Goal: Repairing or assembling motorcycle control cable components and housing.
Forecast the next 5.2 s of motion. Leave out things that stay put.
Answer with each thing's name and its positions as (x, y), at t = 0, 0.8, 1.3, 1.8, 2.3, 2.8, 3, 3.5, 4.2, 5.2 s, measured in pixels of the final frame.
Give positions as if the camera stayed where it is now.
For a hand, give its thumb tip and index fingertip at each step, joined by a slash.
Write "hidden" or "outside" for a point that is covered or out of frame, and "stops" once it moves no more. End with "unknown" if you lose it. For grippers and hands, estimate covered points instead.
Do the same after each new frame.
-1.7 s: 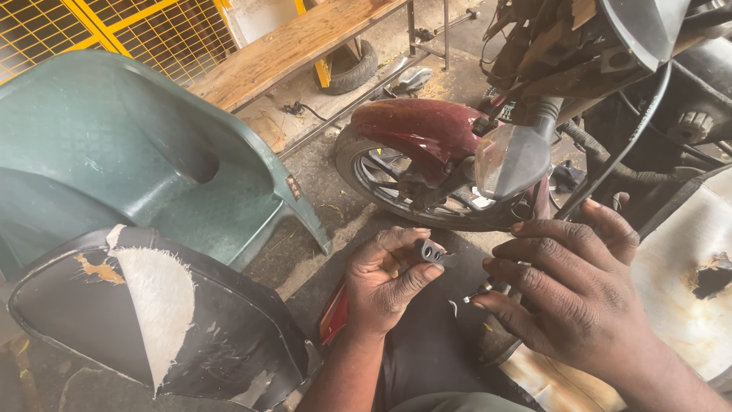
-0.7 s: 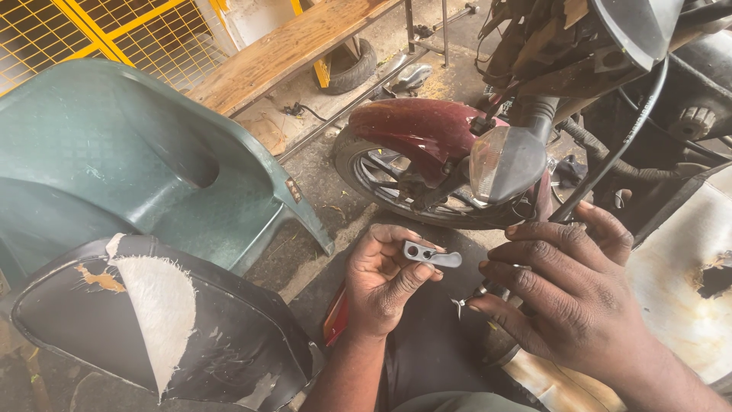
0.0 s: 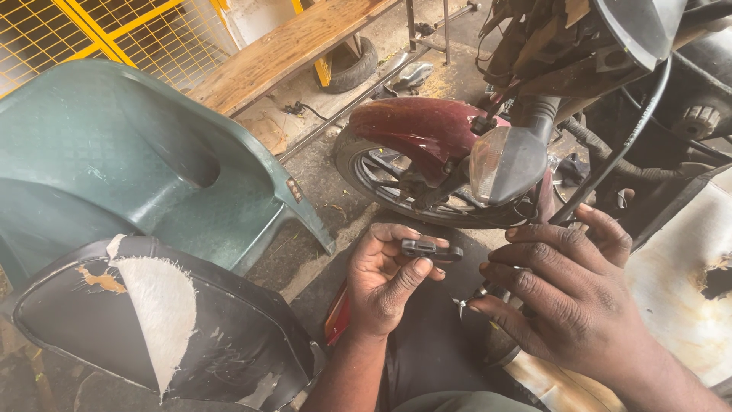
small black choke lever: (430, 251) (434, 252) (437, 250) (437, 254) (436, 255) (458, 266) (463, 271) (462, 286) (461, 292) (457, 276)
black control cable: (619, 156) (619, 154) (620, 154) (620, 153) (622, 153) (638, 156) (636, 156) (633, 158) (633, 159) (641, 171)
left hand: (425, 260)/(414, 236) (428, 258)/(421, 241) (432, 263)/(425, 235) (436, 267)/(421, 239) (435, 268)/(421, 241) (446, 280)/(441, 251) (453, 282)/(449, 262) (458, 282)/(453, 274) (460, 293)/(455, 282) (464, 293)/(471, 277)
right hand: (476, 305)/(487, 274) (480, 301)/(491, 273) (480, 300)/(493, 275) (479, 300)/(492, 273) (480, 300)/(494, 273) (479, 283)/(498, 258) (473, 282)/(495, 257) (471, 291)/(491, 268) (490, 300)/(489, 279) (502, 284)/(472, 273)

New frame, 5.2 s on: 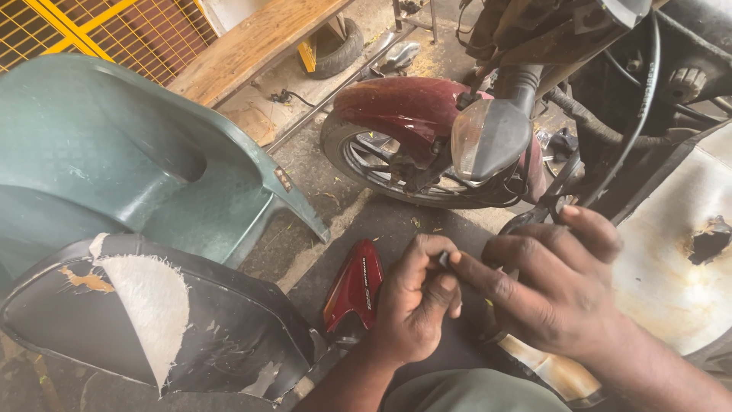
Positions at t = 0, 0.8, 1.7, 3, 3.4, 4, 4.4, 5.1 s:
small black choke lever: (446, 261) (424, 247) outside outside outside outside outside outside
black control cable: (630, 142) (587, 137) hidden outside outside outside outside outside
left hand: (453, 278)/(461, 260) (432, 265)/(438, 246) unknown
right hand: (492, 267)/(460, 257) (447, 256)/(436, 245) outside outside outside outside outside outside

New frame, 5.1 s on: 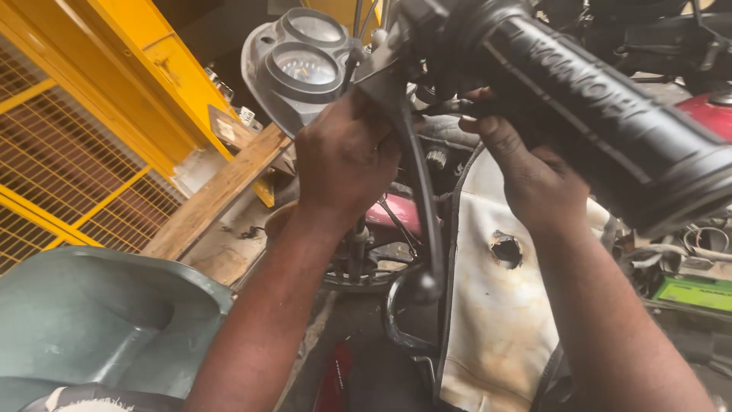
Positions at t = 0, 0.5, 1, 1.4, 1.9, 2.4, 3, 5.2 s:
small black choke lever: (474, 147) (482, 148) (493, 194) (512, 190) (492, 169) (495, 166) (516, 171) hidden
black control cable: (432, 110) (417, 152) (434, 173) (427, 166) (434, 159) (446, 160) (446, 142) hidden
left hand: (394, 123)/(389, 125) (418, 153)/(408, 139) (429, 185)/(427, 168) (421, 175)/(412, 159) (431, 167)/(426, 150) (433, 168)/(435, 154) (427, 154)/(424, 142) unknown
right hand: (483, 124)/(480, 93) (506, 141)/(482, 133) (500, 184)/(475, 156) (515, 181)/(491, 159) (525, 164)/(475, 144) (518, 181)/(502, 142) (522, 192)/(519, 138) unknown

